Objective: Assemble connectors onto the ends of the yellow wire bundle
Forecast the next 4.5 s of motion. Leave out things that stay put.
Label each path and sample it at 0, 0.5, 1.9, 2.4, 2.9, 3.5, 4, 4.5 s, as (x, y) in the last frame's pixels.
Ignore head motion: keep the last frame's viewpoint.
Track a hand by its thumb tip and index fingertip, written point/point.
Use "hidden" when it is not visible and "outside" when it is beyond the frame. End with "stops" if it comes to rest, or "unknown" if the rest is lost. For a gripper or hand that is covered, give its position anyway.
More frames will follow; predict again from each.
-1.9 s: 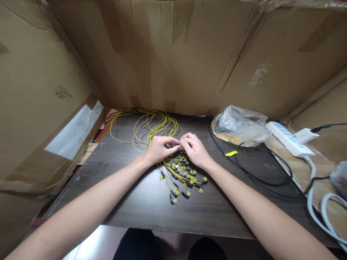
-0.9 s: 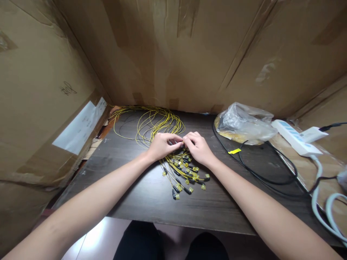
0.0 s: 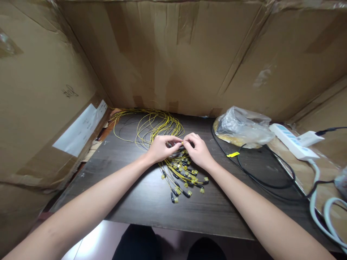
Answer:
left hand: (181, 144)/(183, 143) (180, 142)/(180, 140) (179, 141)/(180, 136) (171, 130)/(160, 145) (177, 141)/(179, 137) (179, 143)/(182, 139) stops
right hand: (184, 141)/(184, 146) (182, 143)/(182, 144) (180, 144)/(177, 141) stops

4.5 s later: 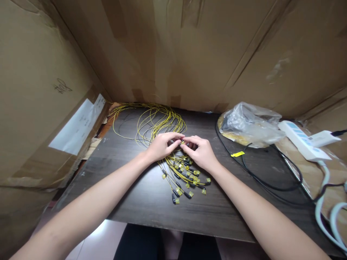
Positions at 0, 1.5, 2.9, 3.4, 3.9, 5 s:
left hand: (181, 141)/(185, 138) (180, 142)/(184, 136) (175, 139)/(177, 137) (177, 139)/(180, 137) (179, 141)/(179, 138) (182, 142)/(183, 141)
right hand: (183, 145)/(179, 141) (182, 144)/(178, 140) (196, 141)/(189, 140) (191, 141)/(186, 142) (192, 142)/(184, 141) (186, 142)/(183, 142)

